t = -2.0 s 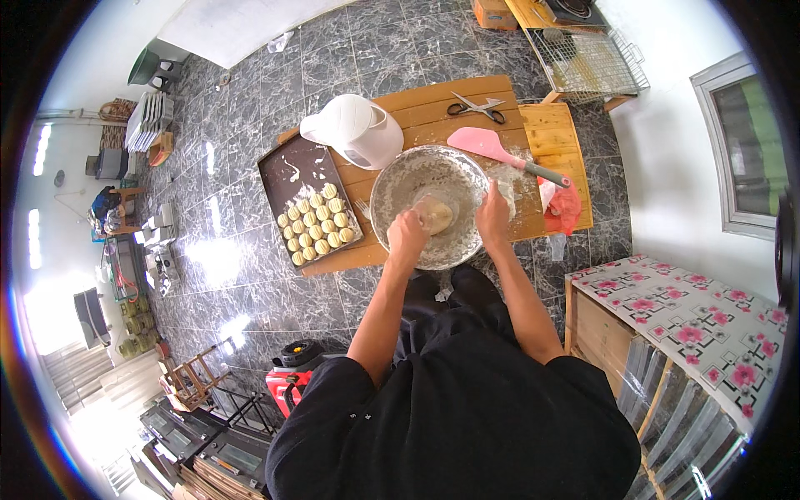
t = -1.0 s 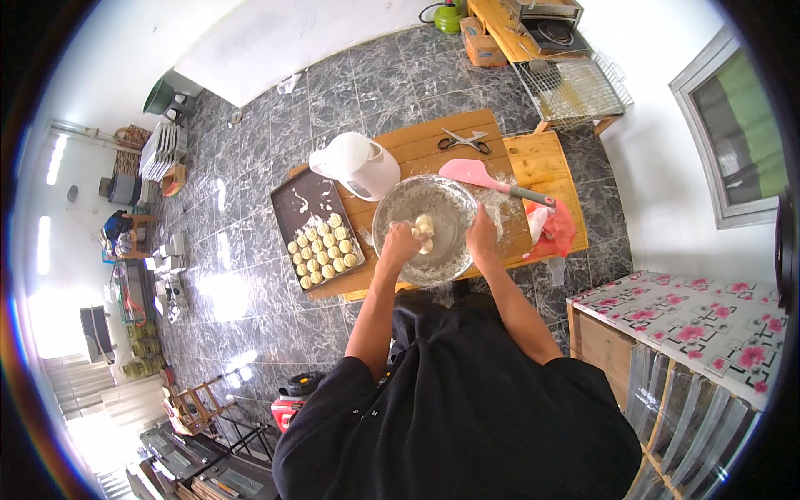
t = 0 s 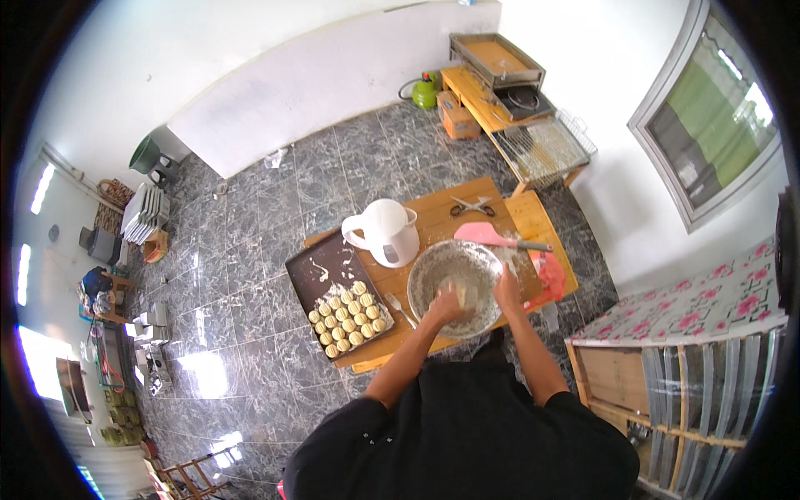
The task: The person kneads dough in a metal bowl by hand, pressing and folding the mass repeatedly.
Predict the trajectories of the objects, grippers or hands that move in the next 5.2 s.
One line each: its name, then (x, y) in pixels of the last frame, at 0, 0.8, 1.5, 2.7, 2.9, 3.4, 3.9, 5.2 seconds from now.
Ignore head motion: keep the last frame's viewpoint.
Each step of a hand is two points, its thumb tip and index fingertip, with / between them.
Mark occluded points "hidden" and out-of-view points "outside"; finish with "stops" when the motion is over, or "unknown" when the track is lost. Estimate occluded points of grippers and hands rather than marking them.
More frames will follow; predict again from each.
left hand: (465, 302)/(450, 295) (451, 282)/(444, 270) (433, 281)/(438, 291) (446, 277)/(448, 282) (467, 289)/(451, 272) (435, 278)/(448, 277) (461, 290)/(450, 275) (468, 288)/(462, 280)
right hand: (498, 277)/(503, 263) (454, 266)/(450, 266) (455, 276)/(449, 264) (466, 266)/(442, 276) (464, 264)/(454, 279) (447, 287)/(450, 274) (465, 267)/(445, 276) (459, 277)/(448, 285)

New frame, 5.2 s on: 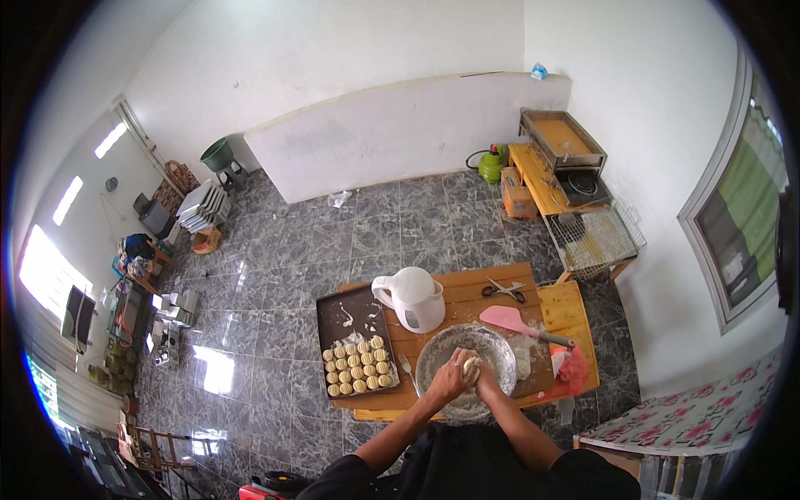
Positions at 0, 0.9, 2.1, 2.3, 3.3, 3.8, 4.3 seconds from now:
pale dough lump: (471, 369) (458, 363) (445, 358) (461, 353) (455, 355) (456, 344) (473, 361)
left hand: (478, 367)/(475, 358) (456, 344)/(458, 352) (443, 343)/(452, 351) (457, 345)/(461, 349) (453, 347)/(457, 354) (449, 330)/(457, 331) (445, 342)/(442, 337)
right hand: (476, 354)/(464, 360) (476, 346)/(451, 346) (460, 346)/(463, 335) (476, 335)/(464, 335) (460, 352)/(463, 347) (461, 347)/(468, 334) (476, 341)/(474, 355)

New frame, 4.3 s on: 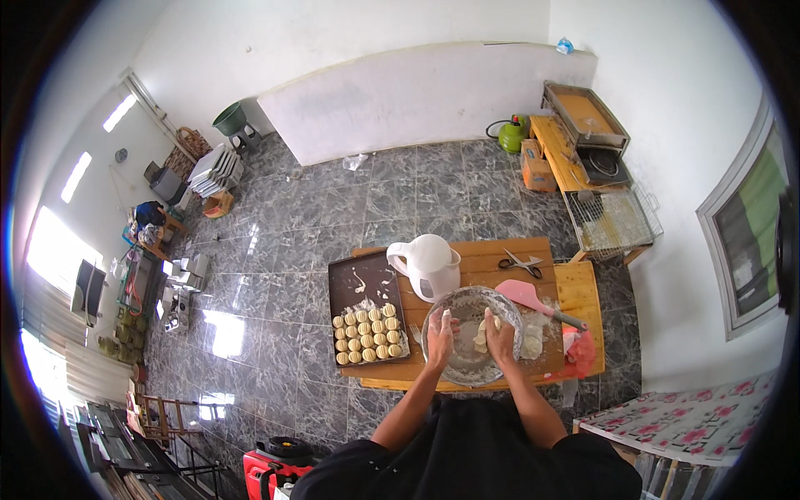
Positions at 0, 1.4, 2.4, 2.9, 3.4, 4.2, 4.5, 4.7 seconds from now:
pale dough lump: (484, 335) (487, 332) (430, 340) (484, 340) (469, 339) (424, 327) (474, 328) (478, 347)
left hand: (457, 313)/(453, 308) (425, 317)/(444, 318) (454, 355)/(437, 330) (464, 339)/(475, 330) (454, 316)/(473, 330) (417, 312)/(428, 325) (490, 362)/(484, 332) (466, 338)/(465, 334)
right hand: (488, 315)/(486, 328) (492, 319)/(483, 330) (513, 308)/(476, 299) (495, 320)/(480, 325) (488, 320)/(459, 320) (522, 311)/(499, 304) (494, 313)/(472, 310) (490, 323)/(472, 330)

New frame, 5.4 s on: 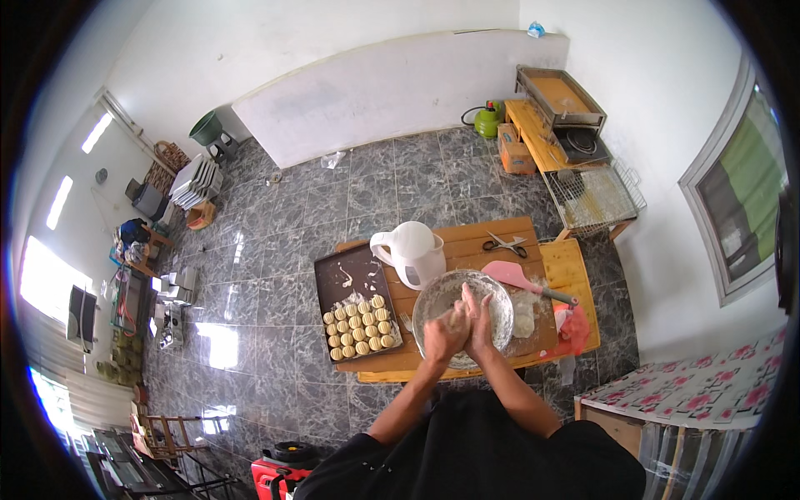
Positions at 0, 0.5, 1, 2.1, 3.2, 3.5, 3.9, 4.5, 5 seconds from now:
pale dough lump: (458, 321) (471, 326) (465, 327) (468, 309) (413, 288) (474, 297) (469, 316) (468, 314) (463, 314)
left hand: (460, 307)/(457, 313) (468, 325)/(462, 312) (451, 290)/(428, 269) (465, 333)/(468, 328) (405, 291)/(409, 282) (487, 332)/(471, 300) (439, 298)/(435, 282) (471, 299)/(473, 309) (443, 278)/(448, 286)
right hand: (494, 296)/(465, 284) (488, 293)/(451, 292) (471, 301)/(446, 289) (484, 286)/(461, 292) (505, 278)/(471, 272) (486, 277)/(462, 279) (476, 288)/(456, 299) (506, 288)/(476, 276) (478, 289)/(447, 277)

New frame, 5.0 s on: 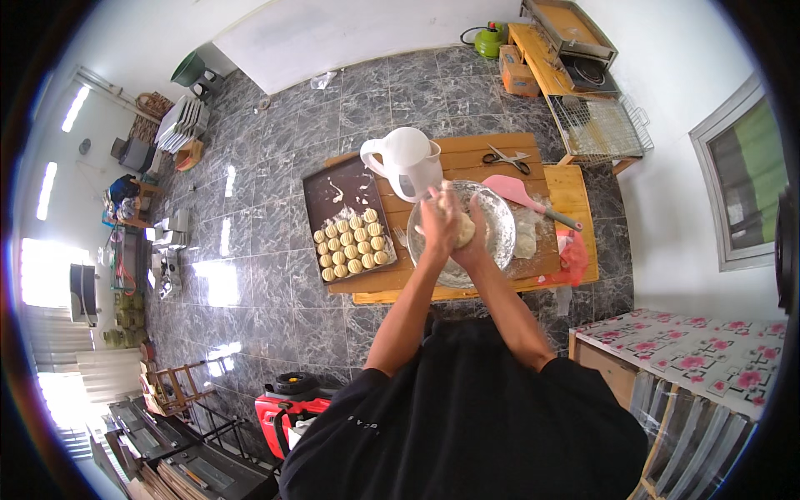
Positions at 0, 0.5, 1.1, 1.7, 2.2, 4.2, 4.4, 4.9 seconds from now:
pale dough lump: (461, 230) (465, 229) (463, 234) (454, 230) (464, 240) (457, 226) (461, 227) (469, 212)
left hand: (439, 190)/(445, 199) (466, 212)/(460, 191) (435, 199)/(435, 228) (436, 197)/(432, 196) (468, 233)/(465, 219) (456, 227)/(445, 205) (460, 228)/(437, 196) (432, 216)/(473, 209)
right hand: (477, 204)/(444, 189) (481, 204)/(464, 217) (477, 197)/(465, 213) (482, 209)/(449, 206) (475, 201)/(446, 197) (490, 199)/(465, 195) (471, 211)/(451, 212) (469, 207)/(465, 199)

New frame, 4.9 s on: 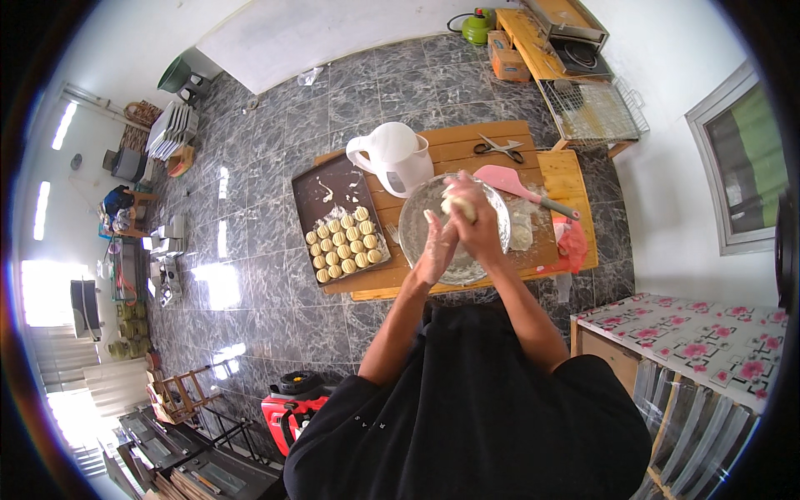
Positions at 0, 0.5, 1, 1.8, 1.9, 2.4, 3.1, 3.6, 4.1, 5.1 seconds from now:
pale dough lump: (460, 206) (435, 206) (428, 205) (458, 213) (455, 224) (449, 240) (459, 241) (456, 254) (467, 244) (454, 237)
left hand: (421, 213)/(464, 201) (396, 200)/(441, 189) (417, 192)/(430, 191) (434, 211)/(450, 192) (451, 219)/(453, 201) (462, 239)/(454, 220) (462, 245)/(463, 232) (466, 257)/(461, 254) (473, 221)/(466, 227) (453, 232)/(458, 220)
right hand: (459, 201)/(455, 193) (430, 235)/(425, 206) (422, 256)/(421, 210) (463, 213)/(467, 185) (470, 211)/(474, 194) (486, 226)/(485, 217) (486, 226)/(485, 220) (486, 229)/(484, 226) (481, 235)/(485, 237) (506, 221)/(509, 203)

